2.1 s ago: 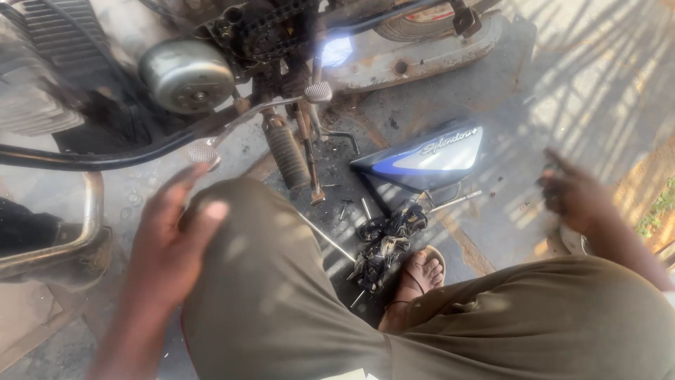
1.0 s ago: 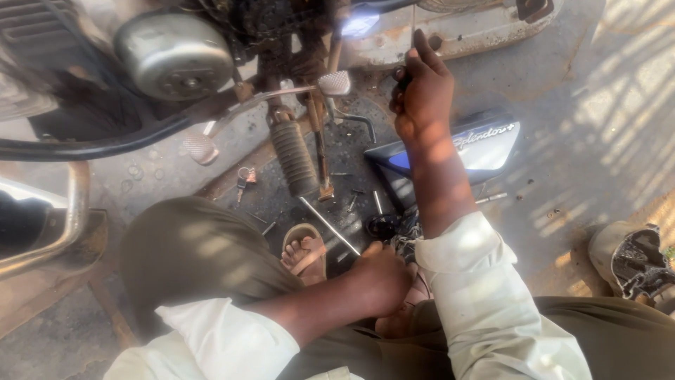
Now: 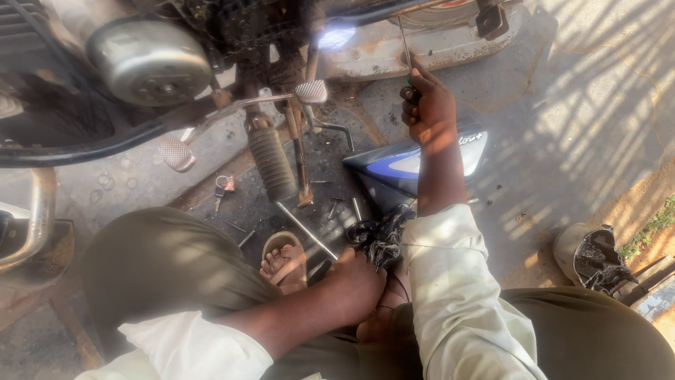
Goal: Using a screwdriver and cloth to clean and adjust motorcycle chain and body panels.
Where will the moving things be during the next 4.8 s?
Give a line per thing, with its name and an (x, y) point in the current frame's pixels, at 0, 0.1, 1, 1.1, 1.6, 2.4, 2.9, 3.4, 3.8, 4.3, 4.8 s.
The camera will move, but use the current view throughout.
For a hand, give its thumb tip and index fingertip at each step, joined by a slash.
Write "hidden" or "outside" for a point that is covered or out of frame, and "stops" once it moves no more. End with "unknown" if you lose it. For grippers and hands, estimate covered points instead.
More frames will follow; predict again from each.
green-handled screwdriver: (409, 63) (410, 61) (410, 63) (407, 61) (408, 73) (422, 66) (474, 79) (508, 31) (508, 32) (434, 91) (415, 77)
right hand: (414, 70)/(407, 58) (415, 69)/(408, 56) (412, 71)/(409, 59) (411, 71)/(406, 60) (409, 83)/(396, 82) (423, 73)/(407, 85) (466, 77)/(447, 86) (510, 38)/(490, 51) (511, 38)/(490, 50) (446, 86)/(432, 89) (411, 81)/(397, 90)

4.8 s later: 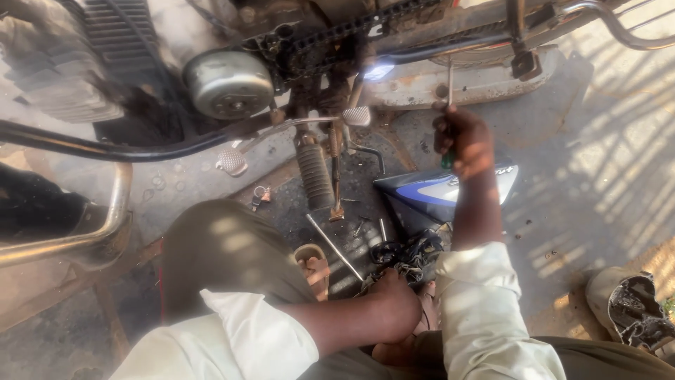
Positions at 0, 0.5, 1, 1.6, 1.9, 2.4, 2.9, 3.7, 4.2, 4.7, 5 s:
green-handled screwdriver: (450, 109) (415, 119) (384, 126) (330, 97) (317, 110) (420, 184) (466, 207) (567, 222) (605, 206) (573, 215) (569, 214)
left hand: (394, 328)/(395, 309) (421, 329)/(440, 309) (410, 226)/(410, 224) (376, 84)/(396, 80) (378, 92)/(398, 96) (448, 188)/(457, 194) (475, 183)/(482, 193) (508, 222)/(510, 222) (503, 206)/(503, 205) (487, 193)/(493, 197) (485, 191)/(490, 194)
right hand: (446, 113)/(432, 119) (443, 107)/(426, 108) (450, 126)/(440, 110) (405, 98)/(391, 81) (396, 109)/(381, 86) (452, 230)/(457, 215) (463, 244)/(446, 231) (567, 244)/(560, 209) (597, 228)/(591, 195) (567, 238)/(559, 209) (568, 235)/(562, 207)

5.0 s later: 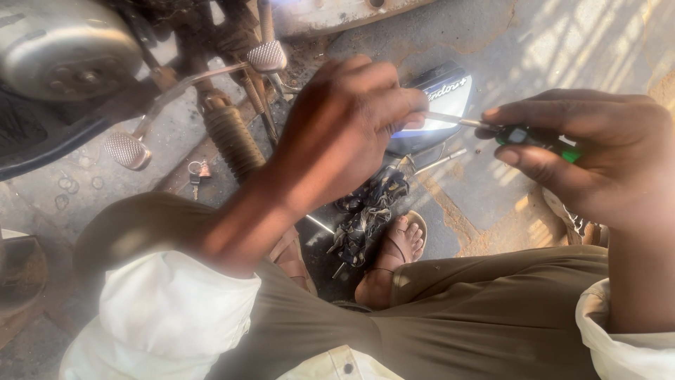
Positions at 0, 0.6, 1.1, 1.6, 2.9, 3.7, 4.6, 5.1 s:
green-handled screwdriver: (487, 127) (444, 162) (534, 184) (462, 216) (440, 235) stops
black, blue and silver motorcycle side panel: (438, 103) (438, 103) (438, 103) (438, 103) (460, 127) (505, 22) (519, 24) (523, 45)
dark patterned cloth rag: (367, 214) (367, 214) (367, 214) (367, 214) (560, 207) (439, 120) (489, 110) (456, 147)
left hand: (409, 112)/(416, 114) (399, 133)/(426, 145) (413, 164)/(405, 171) (385, 251)/(378, 236) (409, 164)/(399, 138) (386, 178)/(387, 169) (399, 178)/(394, 168) (390, 180)/(386, 179)
right hand: (512, 145)/(502, 112) (445, 166)/(469, 157) (558, 181)/(547, 169) (468, 218)/(473, 212) (624, 182)/(570, 170) (518, 70)/(526, 32) (487, 114)/(472, 103) (457, 149)/(406, 141)

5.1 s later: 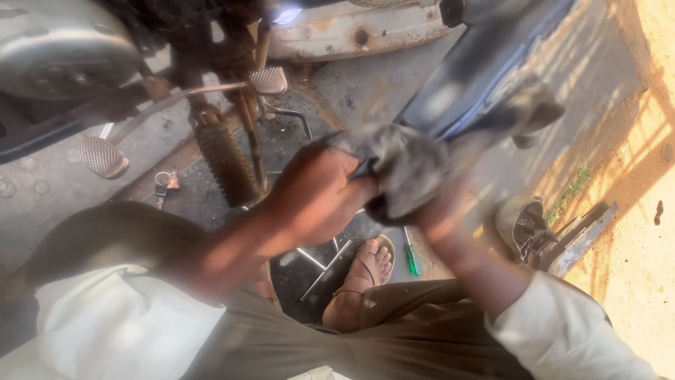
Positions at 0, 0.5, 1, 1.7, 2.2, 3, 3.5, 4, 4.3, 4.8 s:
black, blue and silver motorcycle side panel: (475, 79) (444, 64) (457, 86) (491, 145) (468, 257) (385, 123) (389, 114) (398, 123) (392, 130) (405, 124)
dark patterned cloth rag: (427, 158) (419, 114) (392, 137) (542, 75) (522, 80) (474, 92) (545, 88) (517, 114) (476, 124) (514, 101)
left hand: (368, 187)/(364, 186) (356, 186)/(358, 181) (373, 176)/(376, 178) (372, 198)/(359, 190) (347, 168)/(377, 168) (309, 157)/(330, 102) (305, 164)/(334, 103) (319, 170)/(339, 123) (314, 174)/(342, 112) (328, 187)/(358, 97)
right hand: (427, 161)/(382, 153) (389, 157)/(402, 128) (370, 181)/(387, 131) (557, 86)/(564, 71) unknown

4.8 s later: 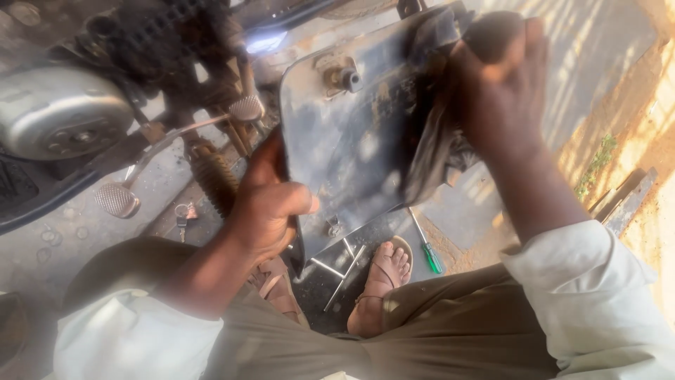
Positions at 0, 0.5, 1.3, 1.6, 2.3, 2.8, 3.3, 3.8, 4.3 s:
black, blue and silver motorcycle side panel: (374, 137) (373, 126) (373, 119) (370, 122) (367, 123) (372, 138) (358, 143) (359, 139) (377, 110)
dark patterned cloth rag: (443, 116) (430, 91) (454, 93) (413, 113) (464, 89) (499, 125) (420, 132) (412, 146) (319, 162)
left hand: (308, 208)/(328, 116) (295, 194)/(314, 113) (286, 186)/(305, 121) (291, 188)/(313, 130) (280, 186)/(306, 124) (287, 193)/(317, 133) (286, 176)/(310, 135) (290, 184)/(313, 133) (316, 193)/(324, 137)
right hand: (422, 93)/(425, 62) (420, 90)/(417, 70) (436, 95)/(430, 78) (407, 134)/(390, 117) (450, 96)/(443, 67) (503, 68)/(524, 56) (437, 87)/(428, 73) (418, 132)/(415, 105) (340, 175)/(318, 123)

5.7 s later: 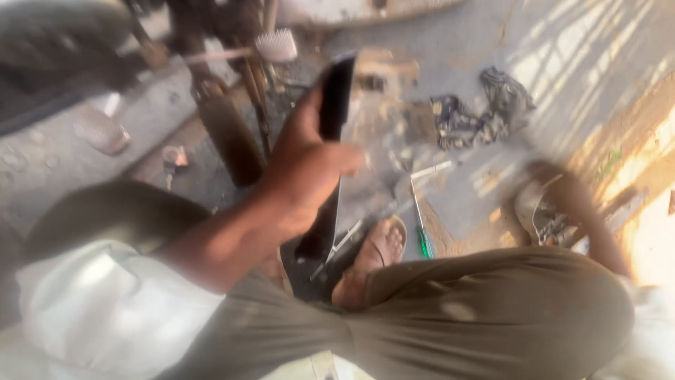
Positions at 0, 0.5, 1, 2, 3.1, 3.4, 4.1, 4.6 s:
green-handled screwdriver: (419, 220) (455, 223) (611, 98) (493, 69) (583, 52) (577, 64) (556, 81) (512, 91)
black, blue and silver motorcycle side panel: (369, 153) (417, 135) (419, 131) (423, 164) (430, 149) (428, 156) (412, 163) (395, 140)
left hand: (358, 166)/(354, 71) (343, 170)/(368, 63) (373, 161)/(395, 50) (376, 183)/(404, 46) (347, 166)/(388, 17) (356, 177)/(412, 33) (363, 174)/(399, 37) (382, 177)/(405, 36)
right hand: (543, 176)/(535, 176) (462, 228)/(465, 214) (655, 121)/(645, 89) (556, 89)/(553, 66) (574, 104)/(578, 88) (555, 104)/(557, 95) (556, 97)/(557, 89) (535, 123)/(537, 109)

